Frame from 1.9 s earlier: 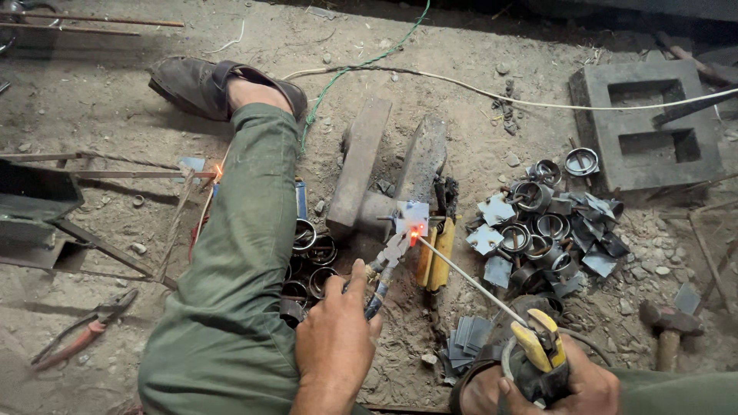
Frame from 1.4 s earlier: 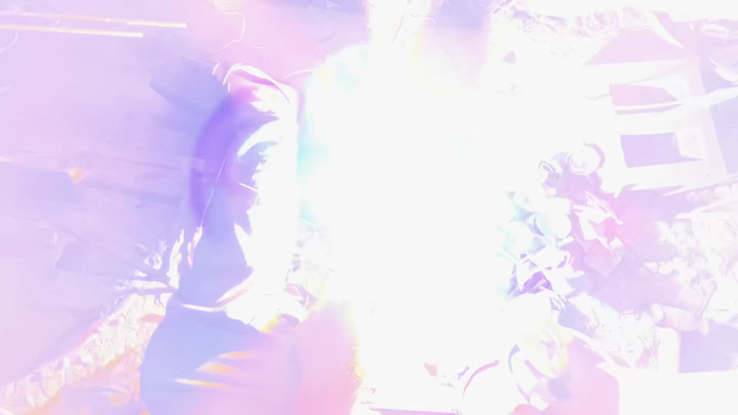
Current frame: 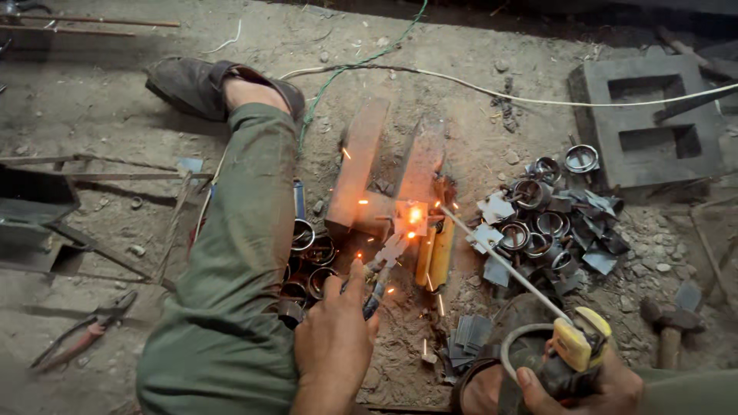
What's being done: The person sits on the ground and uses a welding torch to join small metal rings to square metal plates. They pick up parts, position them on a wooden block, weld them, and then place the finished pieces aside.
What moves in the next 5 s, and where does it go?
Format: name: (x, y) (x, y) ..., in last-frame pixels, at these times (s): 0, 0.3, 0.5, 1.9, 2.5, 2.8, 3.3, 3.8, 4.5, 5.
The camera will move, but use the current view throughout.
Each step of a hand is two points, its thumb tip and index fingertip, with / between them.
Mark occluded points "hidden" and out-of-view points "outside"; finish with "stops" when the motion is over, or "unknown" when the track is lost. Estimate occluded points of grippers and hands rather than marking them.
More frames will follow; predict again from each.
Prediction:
yellow and black welding electrode holder: (573, 355) (571, 352) (569, 351) (516, 322) (517, 320) (557, 321) (566, 309) (583, 296) (549, 179) (505, 172)
dark-handled pliers: (382, 271) (382, 272) (382, 271) hidden (380, 277) (383, 275) (383, 276) (390, 274) (399, 276) (398, 273)
right hand: (533, 374)/(560, 337) (529, 370)/(557, 329) (529, 371)/(556, 330) (484, 347)/(508, 287) (487, 349)/(505, 292) (515, 340)/(542, 306) (527, 326)/(549, 304) (588, 275)/(581, 269) (548, 161)/(547, 165) (504, 155)/(502, 161)

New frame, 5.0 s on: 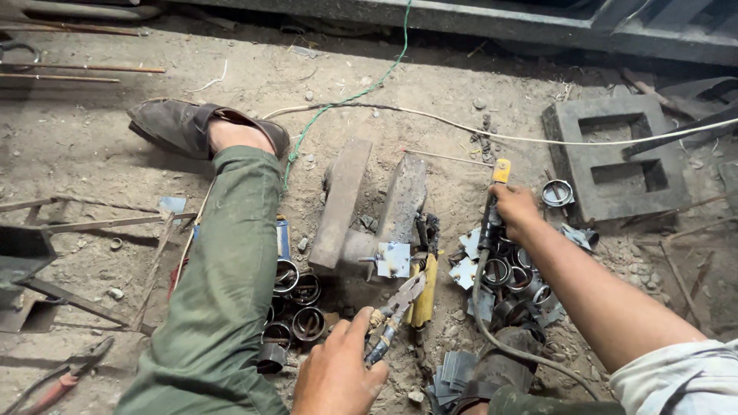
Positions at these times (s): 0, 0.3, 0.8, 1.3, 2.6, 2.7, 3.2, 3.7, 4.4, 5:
dark-handled pliers: (391, 317) (393, 318) (391, 313) (411, 343) (436, 303) (444, 300) (562, 305) (541, 297) (502, 346) (432, 401)
metal ring with welded square plate: (393, 259) (393, 259) (393, 259) (393, 259) (393, 259) (393, 259) (600, 267) hidden hidden hidden
left hand: (380, 367)/(364, 303) (381, 367)/(366, 304) (382, 353)/(365, 300) (404, 342)/(398, 340) (382, 352)/(375, 346) (381, 350)/(374, 342) (384, 345)/(374, 340) (379, 342)/(371, 339) (317, 297)/(314, 283) (318, 322)/(315, 318)
right hand: (491, 188)/(490, 194) (485, 187)/(483, 192) (517, 191)/(527, 182) (417, 336)/(401, 347) (421, 322)/(419, 319) (426, 319)/(424, 320) (531, 282)/(531, 284) (546, 277)/(537, 276) (494, 325)/(485, 317) (424, 383)/(428, 384)

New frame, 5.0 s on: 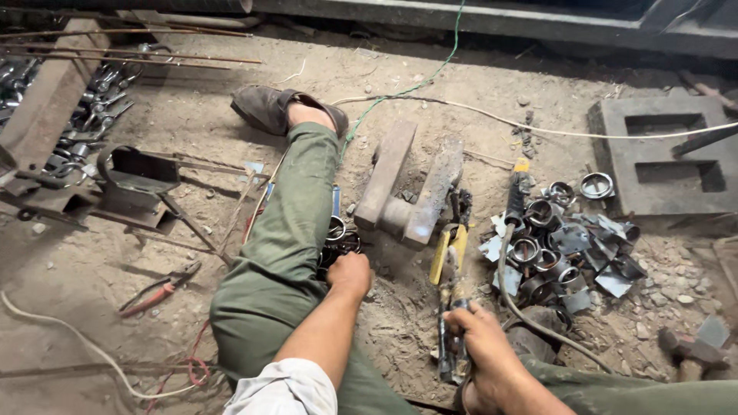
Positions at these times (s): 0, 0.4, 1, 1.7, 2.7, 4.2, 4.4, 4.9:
dark-handled pliers: (451, 317) (442, 319) (448, 304) (426, 336) (409, 342) stops
metal ring with cross pin: hidden hidden (405, 239) (405, 208) (454, 223) (419, 203) stops
left hand: (361, 268)/(359, 267) (365, 263)/(363, 261) (401, 247)/(391, 243) (386, 206)/(390, 212) (440, 249)/(446, 207) (403, 217)/(400, 207) stops
right hand: (447, 316)/(450, 317) (440, 323)/(441, 324) (442, 320)/(442, 315) (426, 355)/(431, 343) (477, 251)/(468, 237) (448, 217)/(444, 215) (446, 220)/(442, 217) (450, 223)/(446, 217)

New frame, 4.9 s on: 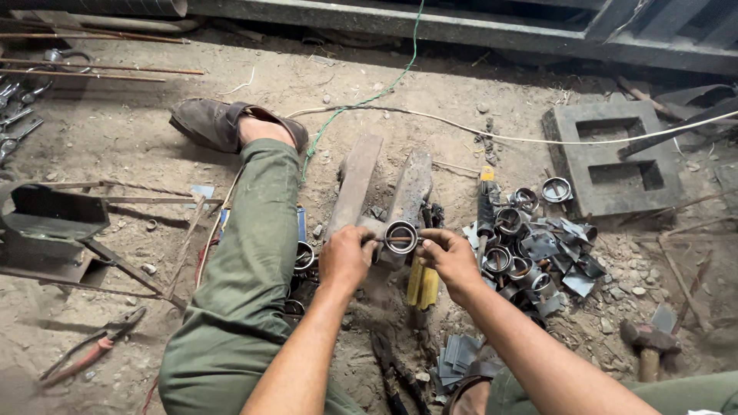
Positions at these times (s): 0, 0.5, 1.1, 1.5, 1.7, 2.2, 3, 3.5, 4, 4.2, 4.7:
square metal plate: hidden hidden hidden hidden hidden hidden (420, 266) (406, 255) (400, 238) stops
left hand: (374, 245)/(370, 236) (374, 244)/(371, 234) (369, 231)/(364, 216) (365, 223)/(359, 209) (366, 221)/(360, 209) (364, 217)/(360, 206) (397, 238)/(392, 225) (394, 239)/(395, 236) (390, 259)/(383, 214) (392, 258)/(390, 217) (392, 259)/(390, 219)
right hand: (424, 242)/(419, 235) (432, 250)/(428, 242) (441, 256)/(440, 257) (464, 351)/(455, 342) (470, 342)/(465, 339) (453, 341)/(452, 340) (438, 263)/(442, 259) (409, 279)/(420, 234) (408, 256)/(409, 221) stops

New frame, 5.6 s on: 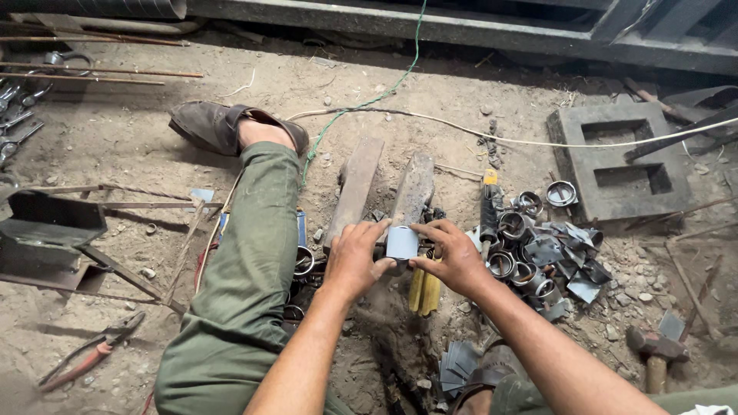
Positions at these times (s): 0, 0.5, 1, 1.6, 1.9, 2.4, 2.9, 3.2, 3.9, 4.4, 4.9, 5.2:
left hand: (392, 266)/(388, 221) (392, 264)/(388, 222) (392, 265)/(388, 223) (392, 264)/(388, 223) (392, 264)/(388, 223) (392, 264)/(387, 223) (392, 265)/(388, 223) (392, 266)/(387, 223) (381, 251)/(366, 202) (376, 238)/(364, 200) (374, 239)/(365, 205) (354, 254)/(341, 234)
right hand: (412, 263)/(412, 224) (414, 262)/(415, 224) (413, 263)/(414, 226) (412, 263)/(414, 226) (413, 264)/(414, 226) (413, 265)/(414, 225) (412, 265)/(414, 226) (412, 266)/(414, 225) (438, 287)/(459, 289) (411, 398)/(420, 387) (402, 399)/(412, 380) (409, 380)/(417, 366)

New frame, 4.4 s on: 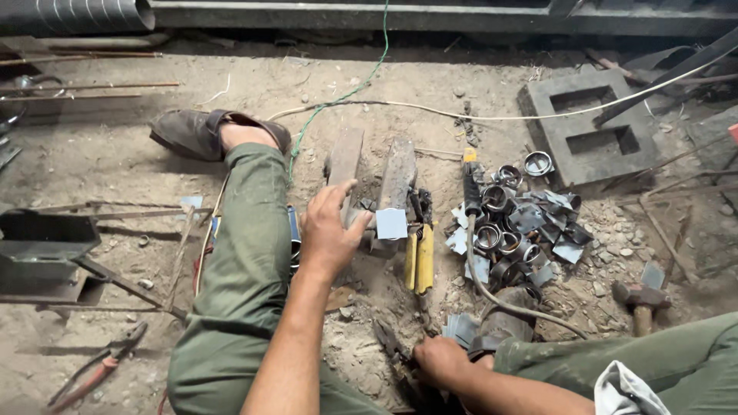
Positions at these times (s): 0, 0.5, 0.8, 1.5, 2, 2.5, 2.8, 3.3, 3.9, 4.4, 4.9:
yellow and black welding electrode holder: (470, 181) (470, 181) (470, 181) (470, 181) (470, 181) (470, 181) (473, 182) (530, 162) (550, 223) (503, 241) (503, 242)
dark-handled pliers: (399, 359) (400, 356) (400, 350) (394, 266) (384, 254) (377, 247) (377, 245) (376, 250) (379, 254) (379, 248) (380, 247)
left hand: (368, 217)/(352, 182) (366, 217)/(353, 186) (348, 233)/(334, 217) (411, 259)/(409, 260) (389, 279)/(378, 263) (380, 283)/(361, 263) stops
right hand: (420, 374)/(427, 362) (410, 374)/(419, 356) (415, 353)/(422, 340) (393, 281)/(404, 277) (440, 216)/(443, 217) (481, 169)/(499, 167) (477, 175)/(478, 185) (534, 170)/(529, 177) (524, 263)/(540, 232) (480, 274)/(504, 245) (481, 277)/(499, 240)

